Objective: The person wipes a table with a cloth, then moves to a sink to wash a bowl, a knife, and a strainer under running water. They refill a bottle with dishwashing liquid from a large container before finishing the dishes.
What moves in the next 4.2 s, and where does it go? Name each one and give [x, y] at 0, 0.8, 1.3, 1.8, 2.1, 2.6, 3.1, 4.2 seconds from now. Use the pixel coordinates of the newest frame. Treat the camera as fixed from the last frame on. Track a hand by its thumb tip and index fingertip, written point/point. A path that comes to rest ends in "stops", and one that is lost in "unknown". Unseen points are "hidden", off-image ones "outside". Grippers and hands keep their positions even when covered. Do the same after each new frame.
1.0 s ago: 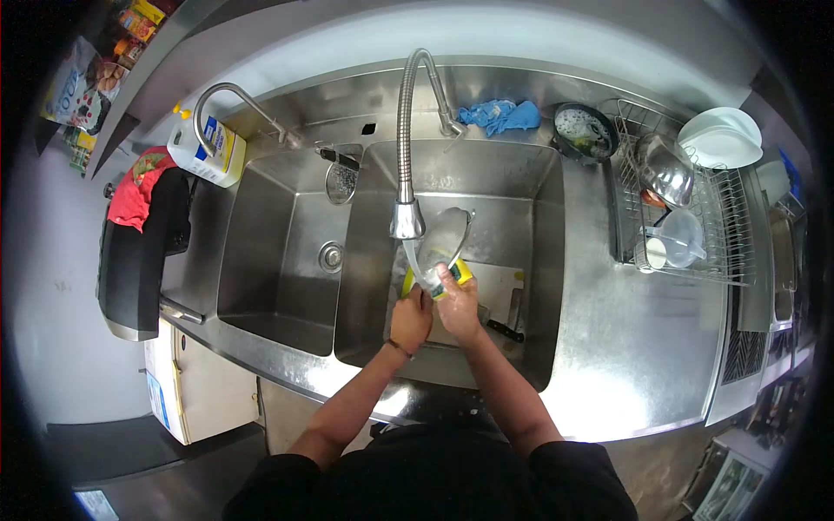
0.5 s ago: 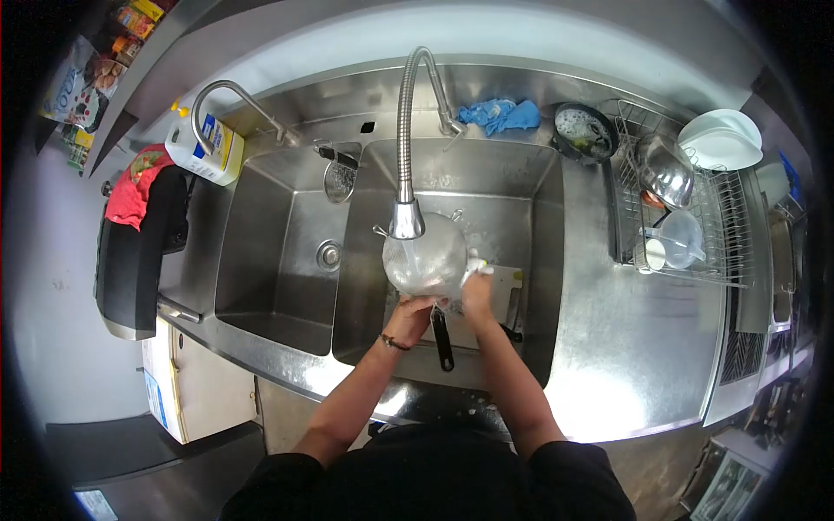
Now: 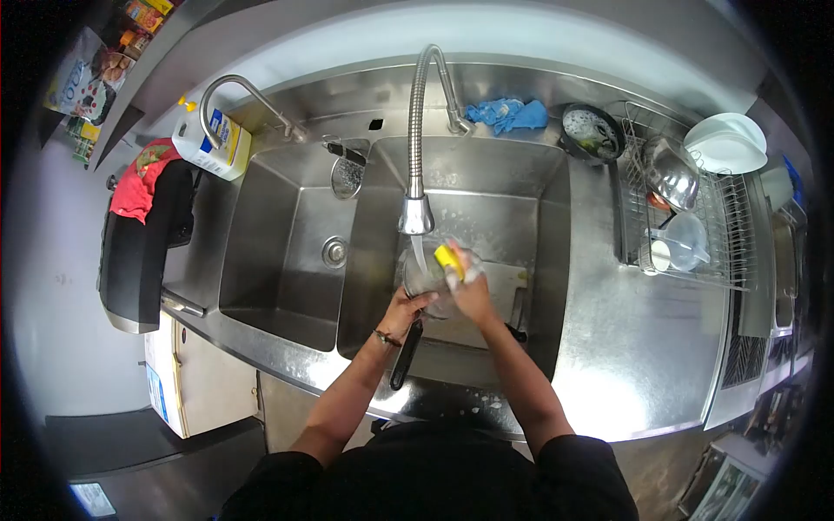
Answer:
metal mesh strainer with black handle: [430, 276] [441, 285] [433, 262] [407, 288] [417, 311] [414, 305] [401, 286] [431, 285]
yellow and green sponge: [450, 259] [467, 263] [501, 291] stops
left hand: [435, 291]/[435, 279] [446, 308]/[449, 298] [440, 268]/[440, 263] [409, 327]/[426, 307] [413, 348]/[435, 335] [403, 335]/[406, 319] [372, 314]/[379, 285] [396, 304]/[408, 279]
right hand: [438, 272]/[438, 252] [449, 271]/[452, 264] [497, 281]/[496, 283] [497, 280]/[497, 279] stops

